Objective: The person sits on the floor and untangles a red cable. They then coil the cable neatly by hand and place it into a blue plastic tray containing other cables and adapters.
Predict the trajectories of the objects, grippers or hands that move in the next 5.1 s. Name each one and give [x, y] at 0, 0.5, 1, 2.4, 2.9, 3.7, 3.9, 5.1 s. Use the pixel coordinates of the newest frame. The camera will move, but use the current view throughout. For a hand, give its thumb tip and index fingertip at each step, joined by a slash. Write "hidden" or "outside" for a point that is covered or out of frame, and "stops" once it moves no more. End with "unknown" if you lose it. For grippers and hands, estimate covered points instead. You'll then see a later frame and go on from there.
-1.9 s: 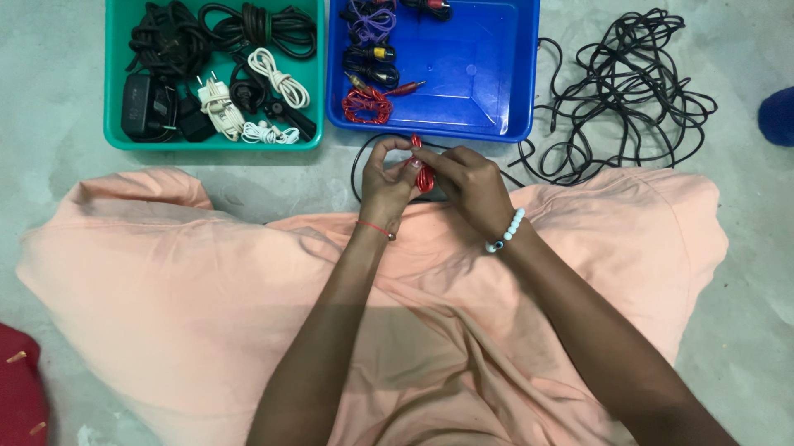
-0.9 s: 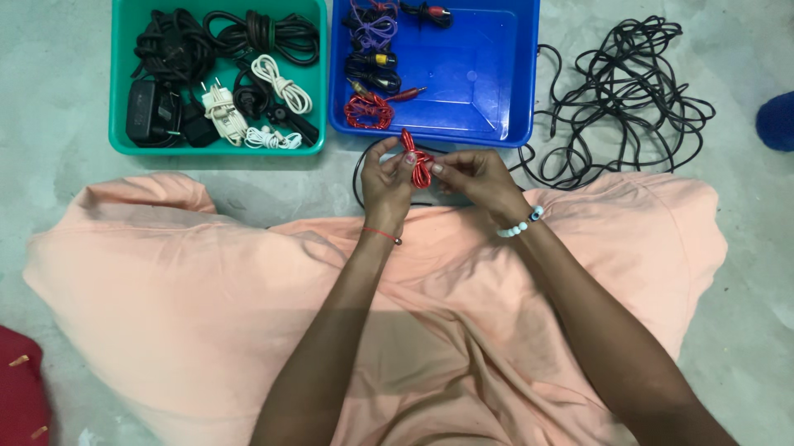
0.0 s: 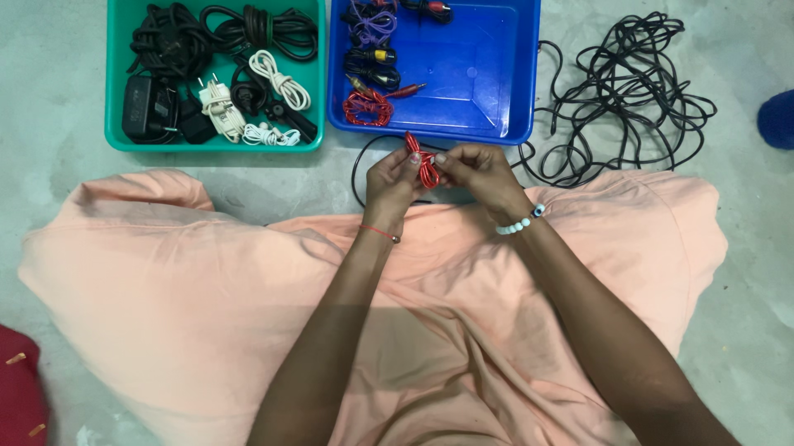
red coiled cable: [424, 162] [427, 165] [425, 171] [430, 160] [433, 162] [440, 165] [444, 169] [425, 150]
left hand: [416, 155]/[418, 148] [415, 161]/[419, 154] [413, 156]/[421, 159] [429, 155]/[437, 143] [438, 158]/[423, 134] [453, 173]/[444, 154] [454, 177]/[446, 159] [432, 158]/[423, 135]
right hand: [441, 158]/[438, 167] [447, 159]/[445, 164] [444, 168]/[445, 172] [451, 152]/[454, 139] [452, 151]/[458, 134] [456, 152]/[452, 150] [457, 153]/[456, 151] [452, 149]/[459, 124]

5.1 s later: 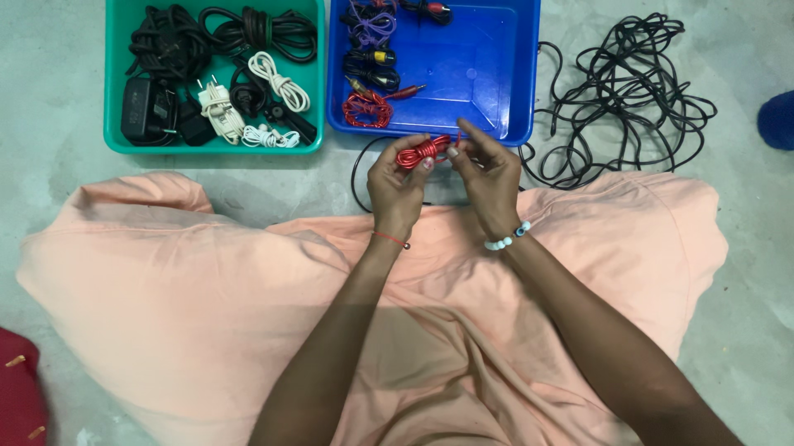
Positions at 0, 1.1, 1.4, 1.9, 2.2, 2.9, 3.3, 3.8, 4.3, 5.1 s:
red coiled cable: [424, 151] [428, 155] [431, 157] [433, 157] [428, 158] [426, 164] [429, 171] [434, 173] [439, 178] [445, 185]
left hand: [431, 160]/[422, 137] [430, 166]/[427, 135] [428, 170]/[430, 141] [430, 171]/[434, 143] [426, 171]/[430, 143] [430, 171]/[433, 148] [440, 175]/[438, 153] [444, 175]/[440, 157] [449, 179]/[440, 166] [457, 178]/[447, 176]
right hand: [451, 151]/[458, 126] [449, 157]/[448, 153] [451, 160]/[450, 158] [447, 162]/[446, 161] [441, 163]/[440, 159] [446, 158]/[447, 155] [446, 156]/[452, 136] [457, 153]/[449, 151] [451, 162]/[452, 160] [451, 154]/[448, 158]

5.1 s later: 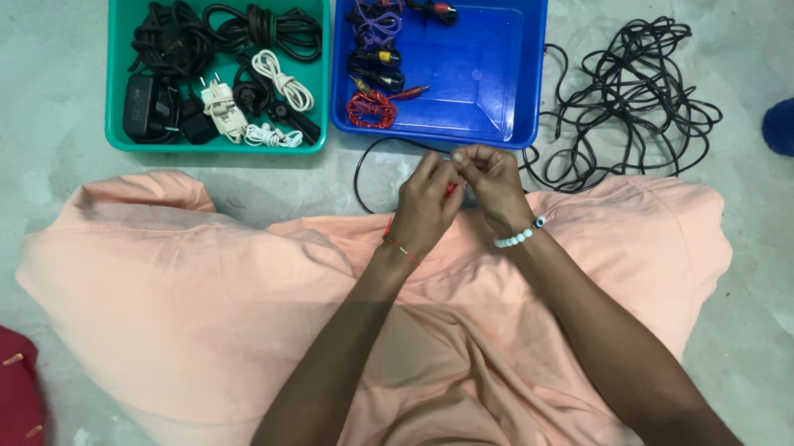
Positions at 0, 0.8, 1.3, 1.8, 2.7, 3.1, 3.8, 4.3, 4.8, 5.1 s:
red coiled cable: [449, 188] [434, 165] [435, 157] [430, 160] [435, 152] [433, 150] [432, 160] [437, 166] [437, 165] [432, 175]
left hand: [462, 182]/[452, 180] [454, 169]/[440, 147] [441, 163]/[429, 137] [427, 156]/[427, 142] [435, 160]/[434, 140] [444, 162]/[428, 146] [433, 160]/[422, 152] [446, 168]/[432, 160] [449, 168]/[432, 159] [450, 185]/[420, 159]
right hand: [456, 157]/[452, 161] [458, 148]/[447, 150] [451, 153]/[456, 137] [453, 150]/[456, 142] [464, 145]/[461, 130] [450, 155]/[448, 149] [452, 162]/[449, 157] [452, 161]/[449, 155] [450, 160]/[447, 150] [449, 173]/[447, 165]

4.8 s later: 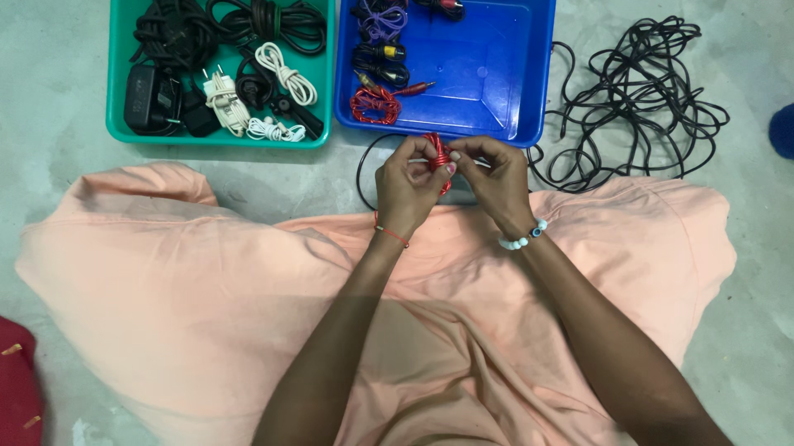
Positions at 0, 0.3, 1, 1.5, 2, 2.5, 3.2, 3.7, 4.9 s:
red coiled cable: [440, 161] [435, 171] [424, 237] [448, 215] [462, 244] [469, 211] [444, 194] [431, 188] [441, 203]
left hand: [453, 165]/[436, 155] [453, 182]/[423, 155] [431, 250]/[421, 229] [461, 232]/[443, 205] [467, 266]/[450, 246] [471, 235]/[465, 215] [440, 208]/[437, 171] [414, 197]/[416, 161] [433, 198]/[431, 170]
right hand: [453, 157]/[451, 146] [453, 169]/[450, 162] [440, 239]/[436, 229] [468, 210]/[461, 204] [481, 242]/[479, 224] [484, 197]/[476, 179] [471, 196]/[471, 171] [464, 200]/[467, 176] [471, 192]/[462, 180]

